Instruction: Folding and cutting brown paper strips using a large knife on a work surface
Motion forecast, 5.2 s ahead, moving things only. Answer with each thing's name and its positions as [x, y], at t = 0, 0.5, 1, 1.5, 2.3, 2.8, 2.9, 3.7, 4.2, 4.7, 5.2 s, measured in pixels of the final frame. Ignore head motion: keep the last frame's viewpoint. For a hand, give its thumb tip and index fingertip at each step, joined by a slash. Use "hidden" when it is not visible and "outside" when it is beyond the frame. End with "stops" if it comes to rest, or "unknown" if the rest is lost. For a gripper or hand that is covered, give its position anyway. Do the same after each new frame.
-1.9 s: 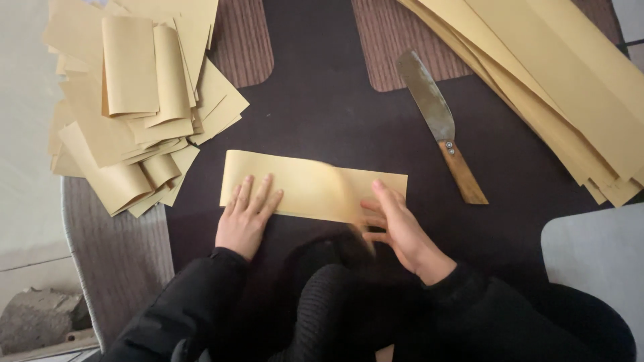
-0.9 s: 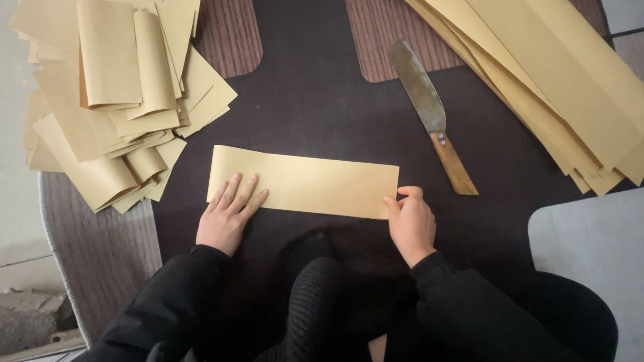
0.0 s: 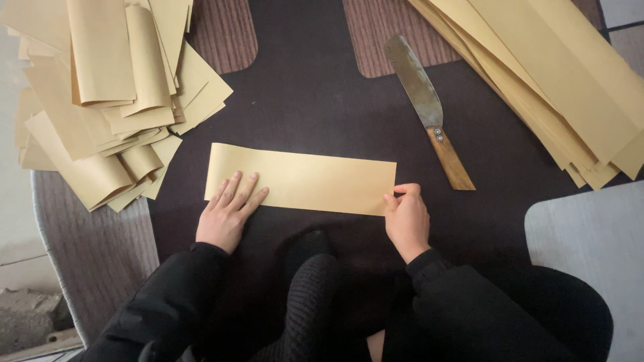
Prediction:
large knife with wooden handle: [430, 113] [430, 113] [430, 113] [430, 113] [430, 113] [430, 113] [430, 113] [420, 114] [325, 141] [328, 162] [324, 162]
brown paper strip: [302, 181] [303, 181] [301, 180] [305, 184] [301, 182] [302, 181] [302, 183] [260, 166] [253, 169] [274, 167] [277, 172]
left hand: [247, 206]/[268, 190] [249, 208]/[270, 189] [363, 209]/[364, 178] [307, 191]/[300, 161] [260, 180]/[220, 149] [237, 168]/[198, 149] [235, 175]/[198, 157] [212, 111]/[235, 117] [196, 118]/[221, 121] [260, 137]/[256, 140] [265, 148]/[263, 151]
right hand: [389, 195]/[399, 192] [389, 198]/[400, 194] [388, 197]/[399, 195] [391, 197]/[401, 198] [390, 196]/[402, 196] [390, 196]/[402, 197] [390, 197]/[401, 197] [418, 166]/[436, 149] [372, 185]/[374, 155] [361, 192]/[363, 163] [366, 189]/[364, 166]

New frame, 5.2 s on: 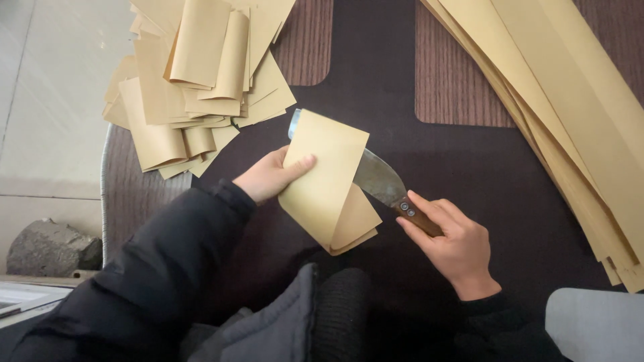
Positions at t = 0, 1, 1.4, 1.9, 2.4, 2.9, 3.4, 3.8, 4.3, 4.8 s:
large knife with wooden handle: [378, 181] [469, 167] stops
brown paper strip: [322, 181] [327, 169] [327, 207] [379, 159] [384, 181] [383, 220] [387, 218] [389, 221] [389, 221] [396, 206]
brown paper strip: hidden [274, 112] [305, 152] stops
left hand: [319, 156]/[313, 159] [270, 139]/[262, 135] [279, 191]/[273, 200] [363, 185]/[366, 193] [361, 203]/[356, 201] [353, 229]/[367, 186] [353, 231]/[369, 193] [358, 231]/[369, 203] [359, 228]/[351, 223] [366, 199]/[356, 181]
right hand: [402, 219]/[407, 197] [458, 210]/[487, 195] [426, 209]/[443, 196] [405, 219]/[404, 199] [388, 234]/[392, 211] [417, 201]/[421, 188] [419, 198]/[423, 186] [420, 196]/[423, 186] [424, 196]/[426, 188] [455, 190]/[456, 186]

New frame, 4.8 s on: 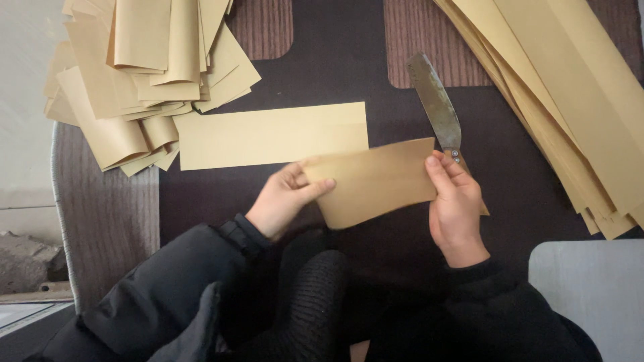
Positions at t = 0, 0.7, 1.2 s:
left hand: [340, 179]/[330, 161] [336, 174]/[335, 177] [321, 161]/[330, 173]

